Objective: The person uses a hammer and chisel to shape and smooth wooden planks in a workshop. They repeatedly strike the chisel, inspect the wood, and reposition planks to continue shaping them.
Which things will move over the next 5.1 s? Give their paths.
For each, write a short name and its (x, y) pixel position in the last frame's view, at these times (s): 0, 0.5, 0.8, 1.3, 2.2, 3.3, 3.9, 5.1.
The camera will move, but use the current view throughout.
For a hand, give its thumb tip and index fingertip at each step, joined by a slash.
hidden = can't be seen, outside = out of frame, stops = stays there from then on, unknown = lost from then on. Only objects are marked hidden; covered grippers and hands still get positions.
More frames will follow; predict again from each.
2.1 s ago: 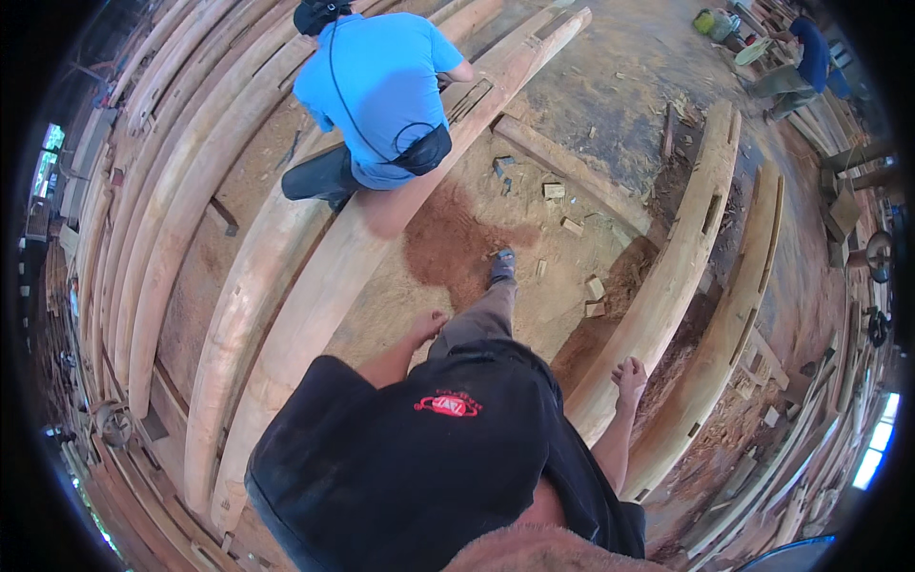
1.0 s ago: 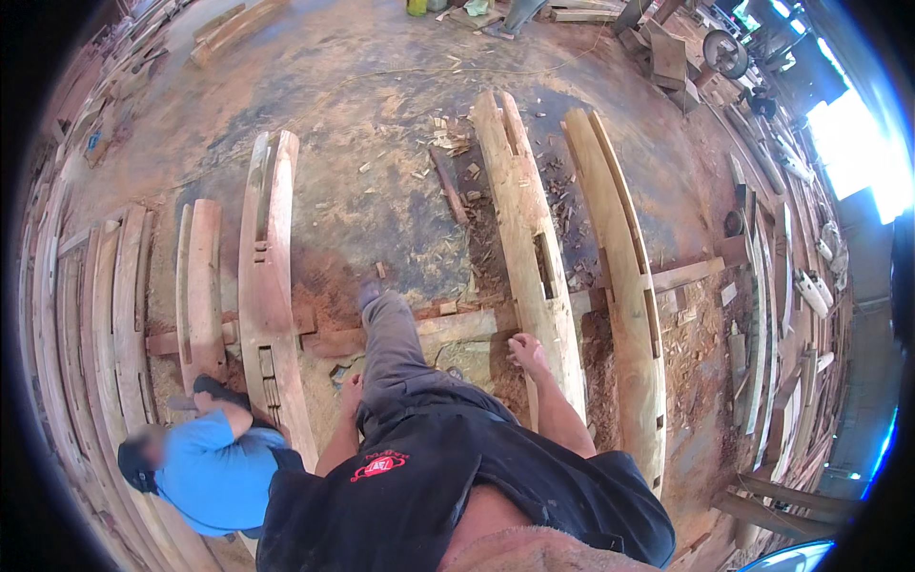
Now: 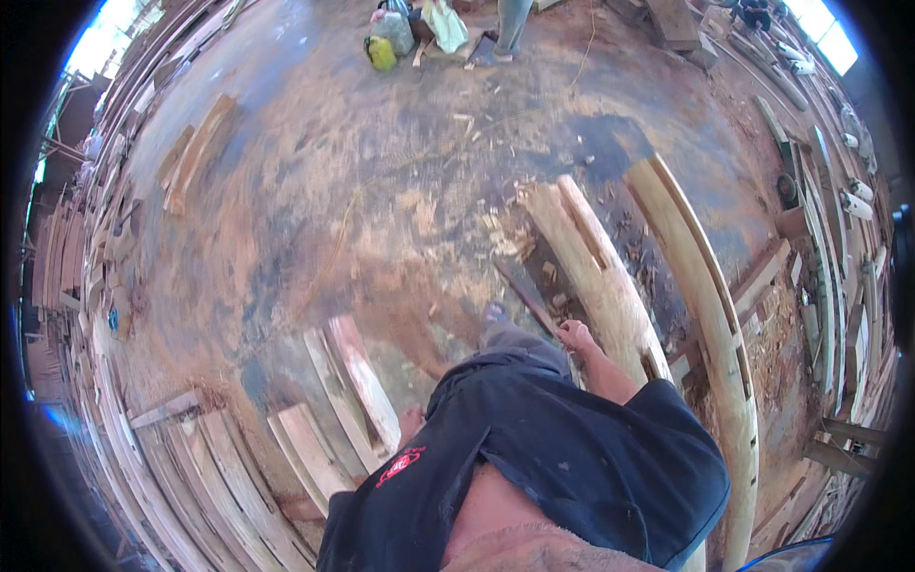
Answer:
claw hammer with wooden handle: hidden hidden hidden outside (434, 24) (405, 337) (436, 415) (552, 567)
left hand: (420, 407)/(419, 411) (384, 235)/(388, 242) (382, 87)/(383, 94) (432, 2)/(414, 1) (443, 10)/(440, 16) (479, 270)/(489, 269) (590, 369)/(585, 361) (683, 536)/(682, 529)
right hand: (556, 333)/(559, 334) (516, 213)/(521, 215) (516, 201)/(519, 208) (524, 153)/(526, 162) (431, 154)/(432, 166) (390, 318)/(380, 322) (430, 385)/(422, 374) (554, 547)/(547, 542)

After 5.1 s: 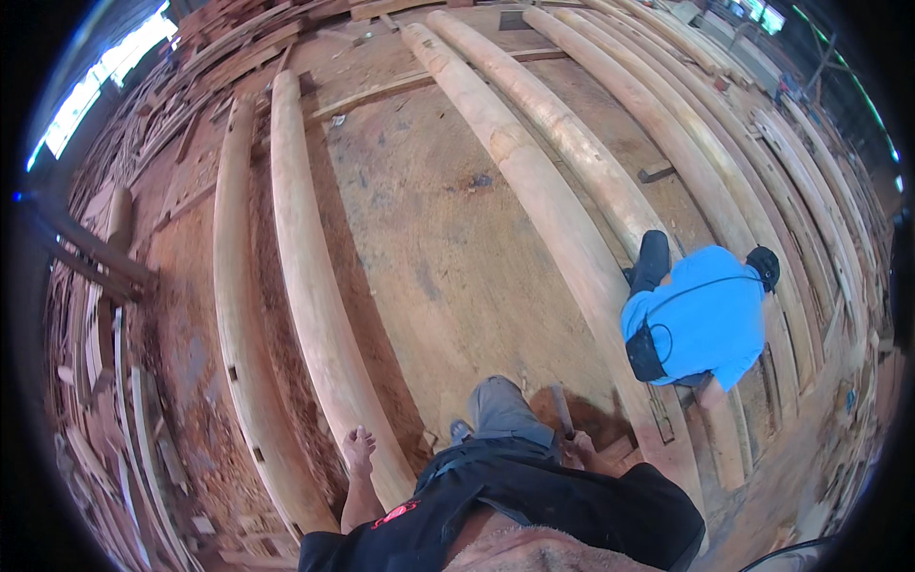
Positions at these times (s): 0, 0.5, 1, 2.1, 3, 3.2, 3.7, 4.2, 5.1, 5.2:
claw hammer with wooden handle: (565, 418) (503, 240) (447, 148) (390, 43) (365, 17) (352, 12) (303, 14) (289, 33) (290, 64) (289, 67)
left hand: (361, 425)/(363, 428) (368, 320)/(372, 329) (324, 210)/(328, 216) (317, 95)/(319, 101) (318, 58)/(320, 63) (313, 51)/(315, 55) (313, 26)/(307, 32) (310, 29)/(306, 37) (316, 90)/(312, 94) (314, 89)/(312, 92)
right hand: (555, 439)/(562, 442) (492, 259)/(505, 268) (447, 171)/(456, 172) (395, 58)/(399, 59) (366, 28)/(371, 30) (354, 22)/(357, 23) (304, 22)/(307, 23) (292, 38)/(297, 39) (289, 70)/(291, 71) (287, 72)/(289, 73)

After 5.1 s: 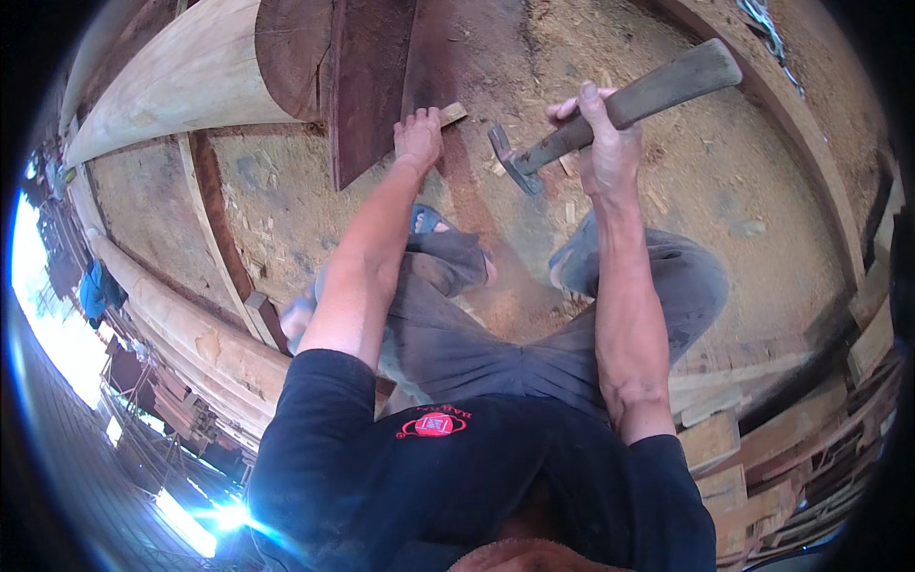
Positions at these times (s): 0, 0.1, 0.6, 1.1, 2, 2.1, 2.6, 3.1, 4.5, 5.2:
claw hammer with wooden handle: (600, 120) (586, 96) (481, 62) (469, 67) (420, 60) (420, 50) (422, 47) (482, 46) (459, 37) (412, 35)
small pale wooden block: (446, 116) (451, 119) (377, 102) (370, 105) (356, 102) (356, 100) (355, 97) (352, 97) (356, 98) (360, 101)
left hand: (439, 136)/(431, 113) (441, 134)/(437, 117) (346, 121)/(354, 103) (355, 114)/(339, 102) (340, 115)/(339, 103) (338, 113)/(338, 99) (343, 109)/(339, 93) (341, 104)/(344, 72) (340, 97)/(340, 86) (340, 101)/(326, 96)
right hand: (582, 86)/(583, 94) (575, 58)/(576, 68) outside/(527, 5) outside/(491, 10) outside outside outside outside/(571, 6) outside outside

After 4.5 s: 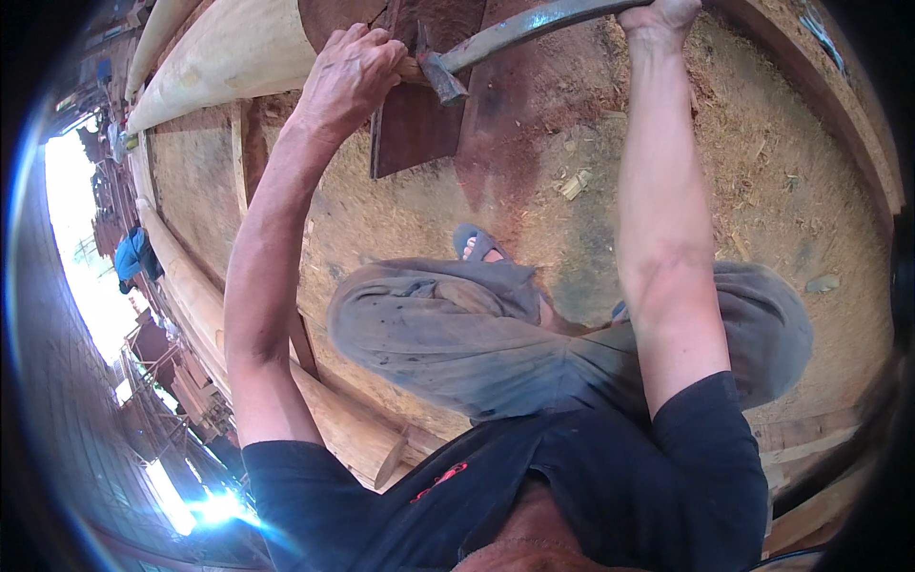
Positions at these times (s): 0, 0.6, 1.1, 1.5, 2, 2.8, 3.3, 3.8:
claw hammer with wooden handle: (532, 26) (481, 26) (477, 26) (541, 22) (484, 30) (571, 39) (566, 81) (569, 87)
small pale wooden block: (409, 70) (407, 74) (405, 74) (403, 76) (406, 67) (413, 70) (421, 71) (429, 68)
left hand: (392, 72)/(393, 59) (391, 75)/(375, 67) (385, 80)/(382, 69) (390, 78)/(383, 66) (394, 75)/(389, 58) (398, 77)/(389, 68) (392, 80)/(392, 71) (395, 77)/(399, 64)
right hand: outside outside outside outside outside (744, 22)/(700, 16) (749, 108)/(710, 94) (732, 129)/(692, 112)

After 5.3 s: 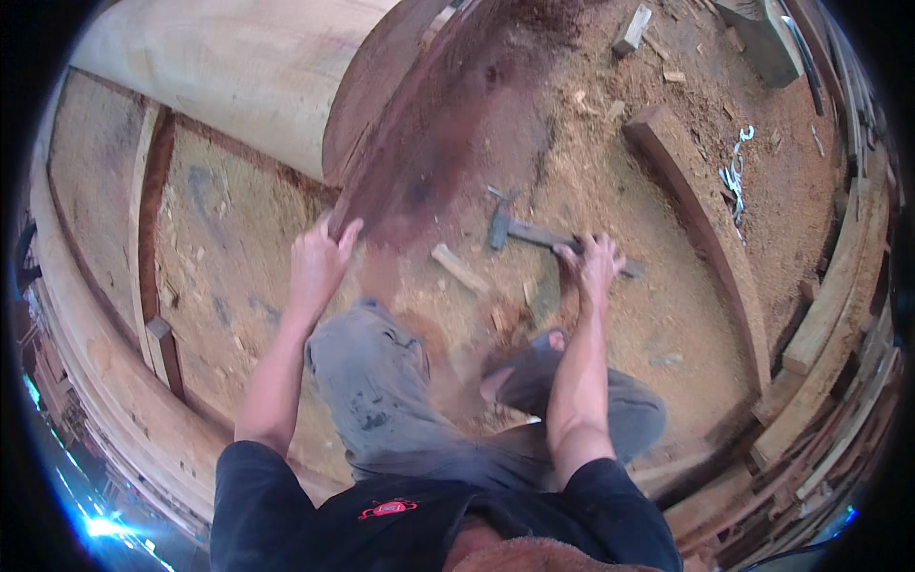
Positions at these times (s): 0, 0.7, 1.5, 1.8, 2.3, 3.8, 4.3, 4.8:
claw hammer with wooden handle: (558, 242) (576, 266) (770, 254) (726, 215) hidden (619, 218) (601, 194) (649, 272)
dark reddish wooden board: (407, 107) (398, 141) (392, 135) (448, 119) (479, 124) (519, 155) (553, 181) (571, 234)
left hand: (359, 224)/(337, 218) (368, 226)/(350, 224) (353, 236)/(333, 242) (369, 243)/(350, 246) (379, 251)/(367, 225) (503, 324)/(480, 271) (527, 339)/(503, 301) (475, 286)/(470, 305)
right hand: (563, 247)/(579, 233) (591, 292)/(604, 281) (755, 251)/(754, 250) (765, 250)/(766, 229) outside (597, 217)/(598, 228) (577, 227)/(592, 213) (627, 311)/(635, 289)

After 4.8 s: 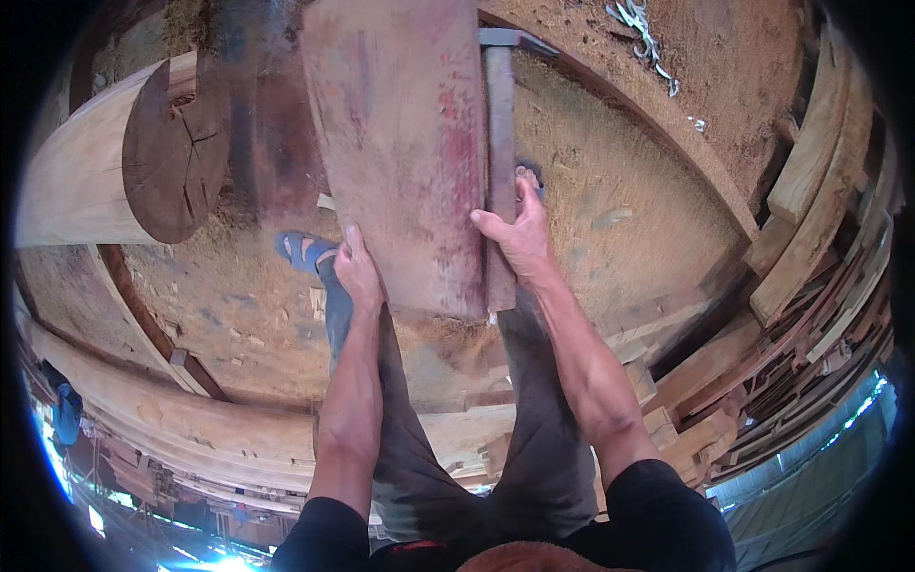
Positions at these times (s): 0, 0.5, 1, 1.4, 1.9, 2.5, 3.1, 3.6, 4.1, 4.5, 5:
claw hammer with wooden handle: (500, 157) (579, 155) (537, 128) (554, 101) (546, 120) (536, 111) (562, 121) (576, 70) (578, 54) (563, 75) (564, 90)
dark reddish wooden board: (400, 150) (434, 88) (444, 65) stops
left hand: (350, 223)/(364, 233) (384, 127)/(338, 128) (448, 126)/(368, 81) (443, 128)/(366, 85) (444, 128)/(367, 85) (452, 121)/(379, 78) (449, 105)/(382, 69) (452, 112)/(378, 73) (453, 106)/(384, 70) (451, 107)/(381, 67) (461, 108)/(384, 72)
right hand: (474, 210)/(496, 176) (555, 191)/(564, 186) (564, 166)/(572, 153) (583, 134)/(592, 123) (584, 137)/(586, 121) (559, 127)/(554, 102) (584, 115)/(584, 108) (591, 97)/(602, 81) (583, 91)/(598, 77) (566, 99)/(582, 88) (570, 117)/(573, 122)

